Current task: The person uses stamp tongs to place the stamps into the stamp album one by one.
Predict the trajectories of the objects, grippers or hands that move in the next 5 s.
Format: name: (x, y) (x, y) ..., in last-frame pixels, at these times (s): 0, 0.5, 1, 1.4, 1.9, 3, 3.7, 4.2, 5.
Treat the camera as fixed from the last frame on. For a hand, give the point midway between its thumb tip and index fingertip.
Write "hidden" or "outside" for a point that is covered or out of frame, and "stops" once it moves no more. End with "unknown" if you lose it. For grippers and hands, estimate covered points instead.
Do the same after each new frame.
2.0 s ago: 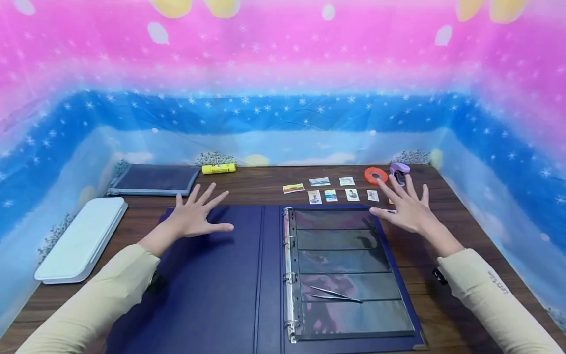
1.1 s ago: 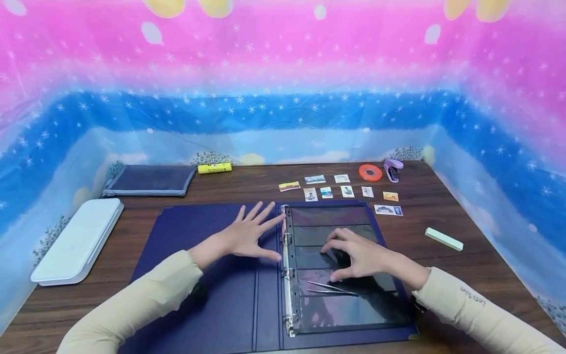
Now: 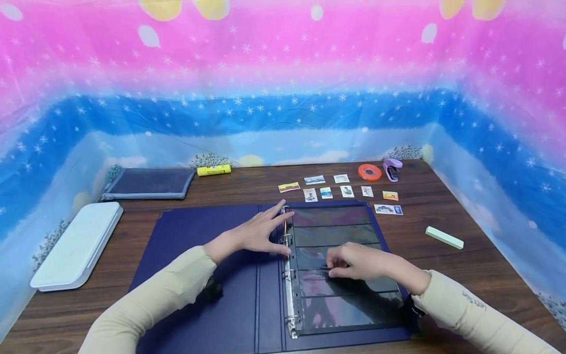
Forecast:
metal stamp tongs: (327, 269) (350, 223) (382, 197) (404, 201) (416, 205) (411, 210) (412, 195) (381, 183) (342, 187)
wide white and blue stamp: (388, 209) (388, 209) (388, 209) (388, 209) (388, 209) (387, 213) (388, 197) (357, 188) (320, 198)
left hand: (287, 228) (293, 221) (296, 223) (298, 225) (300, 216) (298, 217) (299, 217) (299, 217) (296, 206)
right hand: (323, 268) (345, 224) (368, 193) (391, 194) (404, 202) (399, 207) (402, 192) (372, 182) (335, 185)

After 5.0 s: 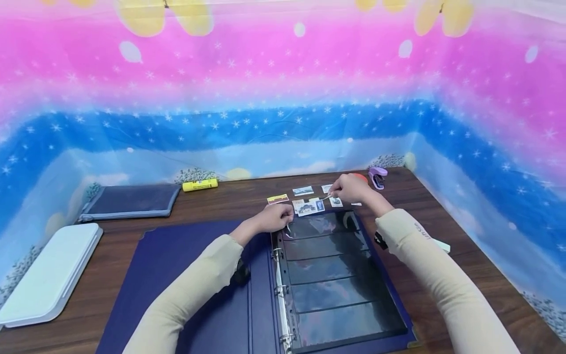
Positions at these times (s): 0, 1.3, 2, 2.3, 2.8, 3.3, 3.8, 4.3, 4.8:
metal stamp tongs: (331, 196) (322, 212) (317, 213) (318, 217) (317, 215) (322, 201) (308, 187) (298, 189) (295, 193)
wide white and blue stamp: (310, 207) (304, 226) (300, 227) stops
right hand: (324, 194) (315, 209) (312, 212) (312, 215) (312, 213) (314, 200) (299, 188) (290, 190) (289, 192)

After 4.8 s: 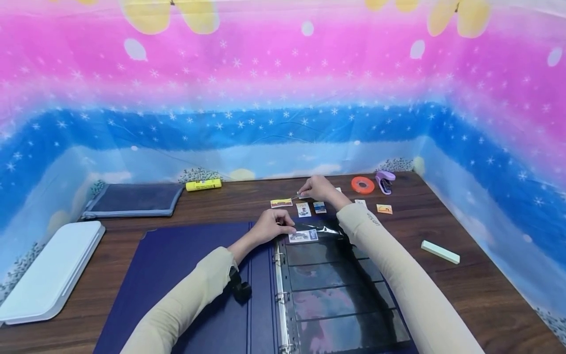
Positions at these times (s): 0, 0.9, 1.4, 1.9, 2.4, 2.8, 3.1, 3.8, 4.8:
metal stamp tongs: (299, 195) (299, 198) (312, 185) (340, 192) (346, 198) (348, 206) (349, 212) (352, 216) (352, 200)
wide yellow and red stamp: (281, 203) (280, 205) (293, 192) (319, 204) (326, 213) (330, 219) (333, 224) (337, 230) (336, 231)
left hand: (290, 226) (290, 227) (290, 226) (290, 226) (289, 226) (290, 226) (290, 226) (290, 225) (297, 236)
right hand: (294, 194) (294, 195) (307, 183) (332, 190) (337, 197) (341, 203) (343, 207) (345, 212) (343, 201)

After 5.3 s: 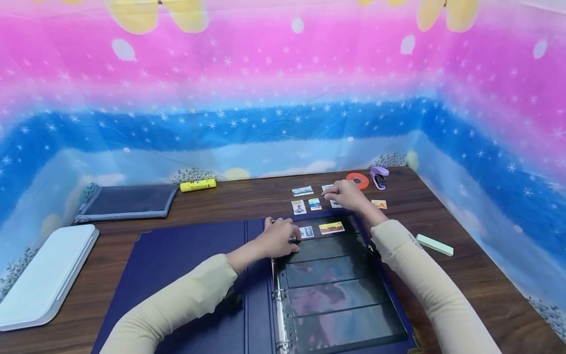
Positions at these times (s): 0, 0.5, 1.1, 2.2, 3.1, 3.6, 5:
metal stamp tongs: (325, 193) (320, 187) (320, 185) (321, 184) (329, 229) (324, 233) (318, 223)
wide pale blue landscape stamp: (302, 191) (302, 191) (302, 191) (300, 189) (310, 238) (305, 246) (299, 252)
right hand: (317, 195) (312, 187) (313, 185) (316, 183) (322, 224) (319, 230) (311, 220)

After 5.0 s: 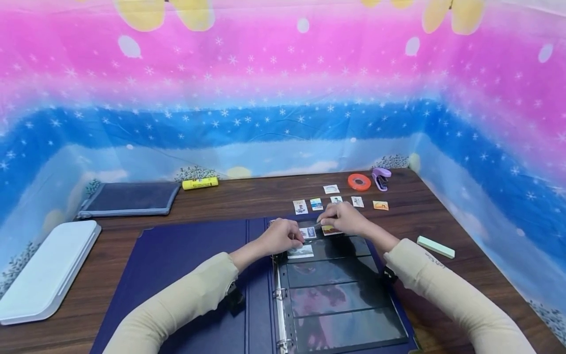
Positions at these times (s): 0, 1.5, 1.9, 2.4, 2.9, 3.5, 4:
metal stamp tongs: (319, 223) (312, 198) (313, 194) (324, 184) (333, 199) (338, 224) (336, 229)
cream portrait stamp: (300, 206) (300, 206) (300, 205) (308, 196) (317, 213) (323, 237) (321, 243)
right hand: (312, 220) (307, 197) (308, 192) (319, 183) (328, 197) (332, 219) (330, 224)

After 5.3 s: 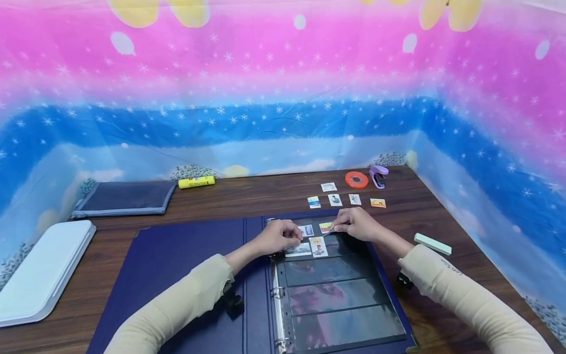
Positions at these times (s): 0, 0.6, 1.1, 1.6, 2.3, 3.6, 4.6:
metal stamp tongs: (330, 232) (331, 225) (348, 196) (349, 187) (347, 194) (347, 222) (347, 233)
greenish portrait stamp: (335, 200) (335, 200) (335, 200) (335, 200) (335, 200) (332, 233) (335, 245)
right hand: (324, 226) (326, 222) (339, 194) (340, 187) (341, 192) (340, 218) (341, 228)

